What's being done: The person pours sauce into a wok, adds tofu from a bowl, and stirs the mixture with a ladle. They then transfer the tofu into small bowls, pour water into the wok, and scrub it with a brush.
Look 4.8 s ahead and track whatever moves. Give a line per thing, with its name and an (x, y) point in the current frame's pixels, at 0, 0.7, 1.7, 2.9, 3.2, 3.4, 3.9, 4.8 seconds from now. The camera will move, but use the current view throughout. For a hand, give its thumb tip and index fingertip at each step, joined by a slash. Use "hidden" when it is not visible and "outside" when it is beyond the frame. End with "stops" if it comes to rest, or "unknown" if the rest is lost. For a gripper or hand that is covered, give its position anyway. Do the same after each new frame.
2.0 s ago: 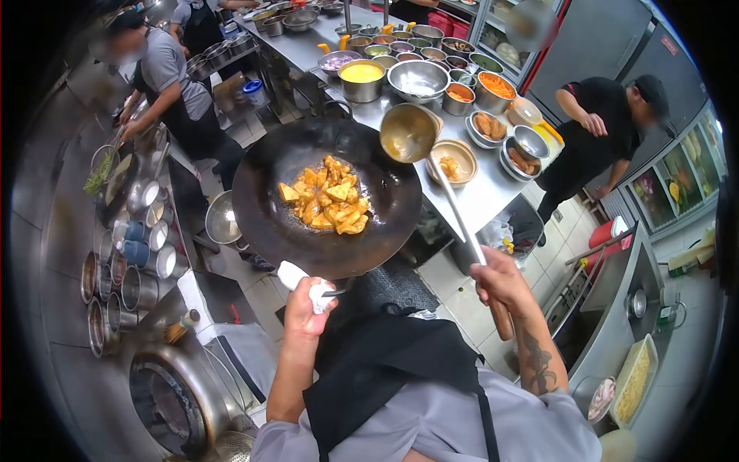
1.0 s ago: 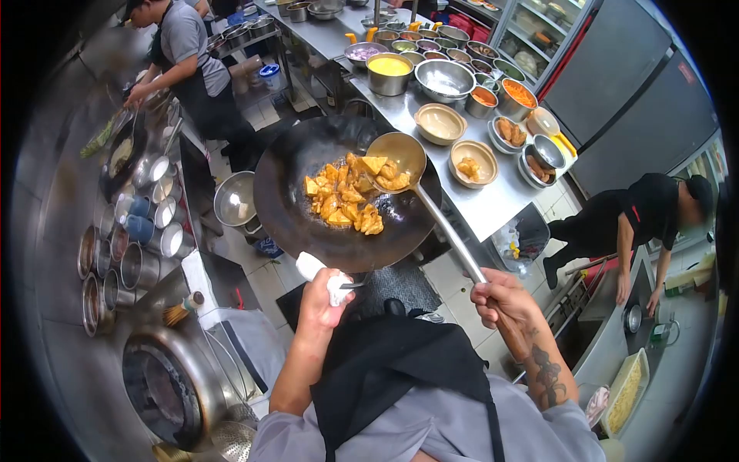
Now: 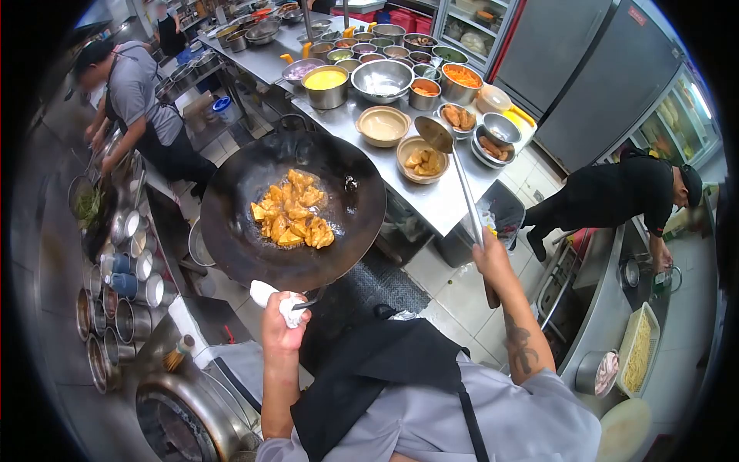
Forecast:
black wok: (293, 209) (290, 214) (287, 218) (280, 216) (276, 219) (274, 222) (274, 230) (286, 214)
long metal ladle with wooden handle: (465, 191) (403, 233) (429, 209) (371, 244) (369, 240) (363, 239) (332, 275) (411, 204)
right hand: (476, 246)/(482, 226) (452, 295)/(449, 272) (463, 269)/(455, 253) (447, 307)/(438, 276) (445, 302)/(434, 272) (435, 301)/(425, 272) (389, 315)/(379, 308) (448, 274)/(439, 251)

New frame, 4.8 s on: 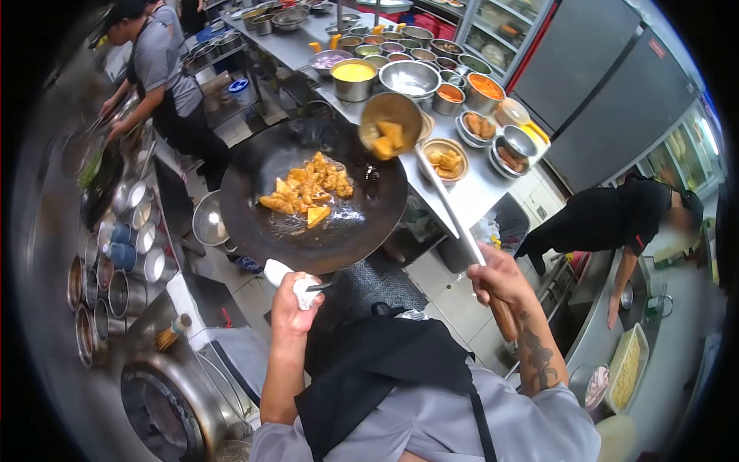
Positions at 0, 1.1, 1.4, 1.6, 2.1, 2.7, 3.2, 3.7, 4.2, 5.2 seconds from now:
black wok: (314, 195) (320, 192) (315, 195) (315, 196) (308, 194) (301, 193) (298, 198) (297, 199) (298, 201) (306, 198)
long metal ladle with wooden handle: (442, 199) (415, 212) (390, 209) (378, 210) (375, 212) (377, 219) (370, 230) (391, 240) (373, 233) (381, 246)
right hand: (473, 269)/(464, 247) (463, 288)/(460, 259) (444, 273)/(438, 243) (428, 270)/(420, 240) (429, 277)/(419, 247) (423, 283)/(419, 252) (413, 288)/(408, 262) (445, 294)/(432, 275) (421, 286)/(409, 268) (460, 295)/(432, 293)

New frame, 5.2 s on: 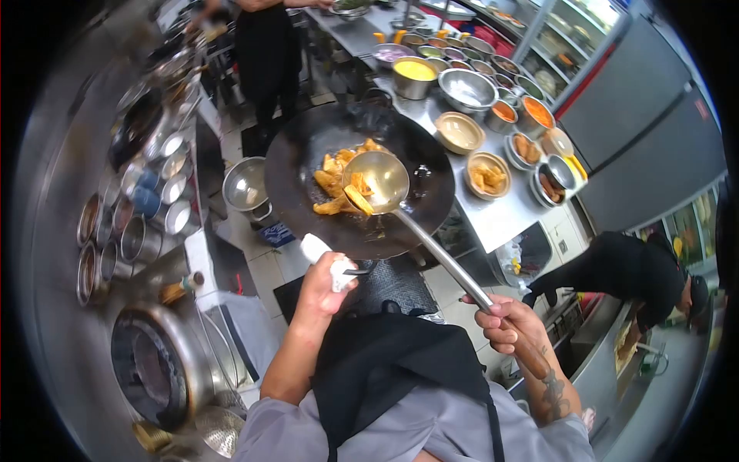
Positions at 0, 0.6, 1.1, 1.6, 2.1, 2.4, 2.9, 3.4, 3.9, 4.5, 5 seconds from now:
black wok: (360, 181) (384, 176) (390, 176) (394, 177) (391, 179) (385, 181) (352, 179) (334, 193) (328, 197) (377, 157) (381, 155)
long metal ladle with wooden handle: (431, 244) (518, 219) (518, 217) (542, 209) (520, 215) (451, 196) (450, 195) (356, 247) (354, 248) (502, 156) (500, 159)
white cloth: (330, 260) (338, 259) (343, 259) (345, 260) (345, 262) (344, 266) (326, 266) (319, 271) (308, 276) (345, 242) (361, 240)
left hand: (338, 254)/(341, 256) (347, 250)/(347, 251) (352, 252)/(352, 252) (353, 252)/(353, 252) (355, 256)/(359, 255) (353, 261)/(358, 262) (336, 261)/(340, 260) (328, 264)/(330, 266) (315, 268)/(317, 270) (352, 234)/(353, 233) (366, 229)/(367, 230)
right hand: (496, 306)/(470, 299) (518, 269)/(518, 254) (518, 270)/(527, 252) (536, 279)/(548, 258) (519, 279)/(517, 263) (471, 260)/(474, 236) (479, 263)/(483, 235) (393, 293)/(384, 288) (404, 279)/(380, 277) (526, 202)/(516, 192) (507, 196)/(508, 180)

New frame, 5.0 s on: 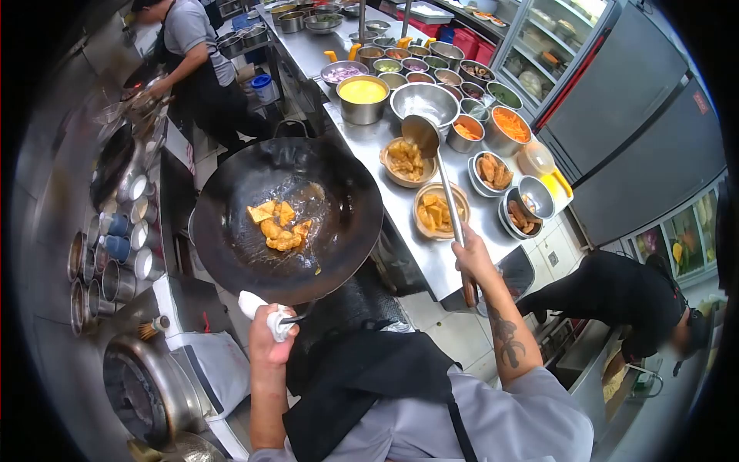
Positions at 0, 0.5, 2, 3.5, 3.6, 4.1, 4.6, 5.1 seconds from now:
black wok: (288, 221) (287, 216) (280, 234) (280, 226) (278, 228) (284, 242) (284, 242) (296, 235)
long metal ladle with wooden handle: (448, 199) (449, 201) (323, 262) (374, 260) (368, 260) (311, 300) (300, 309) (349, 280)
right hand: (454, 245)/(459, 223) (461, 260)/(469, 233) (379, 324)/(360, 310) (407, 330)/(411, 301) (400, 327)/(403, 298) (352, 349)/(346, 342) (355, 345)/(338, 344) (393, 333)/(374, 317)

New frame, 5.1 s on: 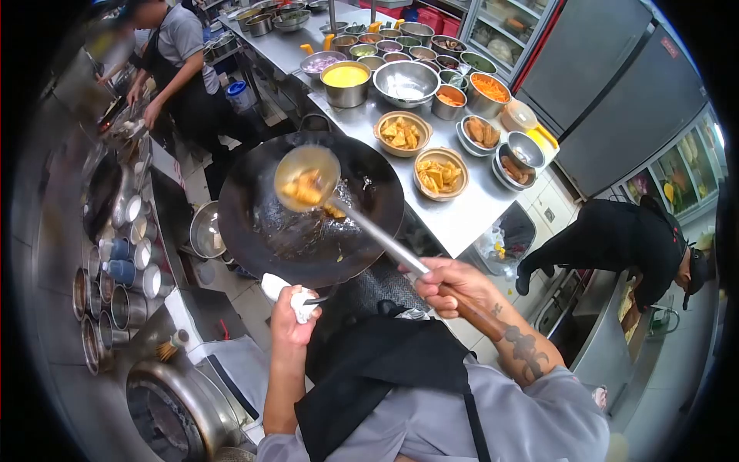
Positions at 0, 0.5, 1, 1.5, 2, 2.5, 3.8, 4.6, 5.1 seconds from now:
black wok: (312, 209) (311, 206) (312, 204) (311, 203) (299, 198) (305, 210) (321, 202) (315, 204) (301, 206)
long metal ladle with wooden handle: (376, 234) (447, 170) (454, 153) (453, 161) (407, 197) (342, 269) (483, 207) (470, 200) (351, 254)
right hand: (428, 276)/(405, 267) (461, 212)/(462, 192) (482, 202)/(481, 178) (464, 205)/(462, 194) (438, 255)/(431, 233) (404, 311)/(389, 307) (497, 265)/(499, 241) (495, 271)/(484, 252) (387, 304)/(374, 293)

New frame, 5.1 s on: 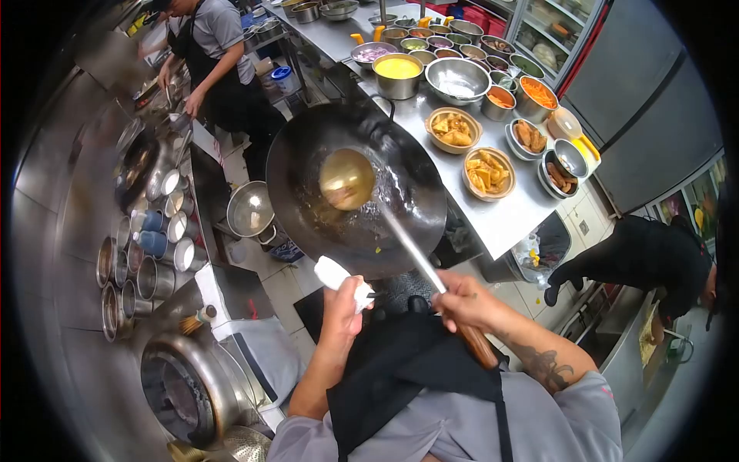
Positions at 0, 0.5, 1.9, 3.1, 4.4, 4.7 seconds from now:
black wok: (357, 191) (361, 201) (239, 285) (153, 380) (156, 408) (161, 418)
long metal ladle with wooden handle: (406, 244) (462, 176) (327, 242) (127, 321) (137, 379) (144, 433)
white cloth: (345, 283) (327, 296) (280, 383) (187, 393) (196, 401) (250, 431)
left hand: (356, 277)/(357, 276) (330, 285)/(335, 287) (264, 371)/(269, 370) (180, 393)/(179, 392) (187, 401)/(190, 396) (245, 421)/(250, 436)
right hand: (438, 296)/(425, 285) (501, 255)/(485, 232) (399, 280)/(373, 265) (160, 308)/(152, 309) (157, 363)/(154, 367) (153, 422)/(154, 421)

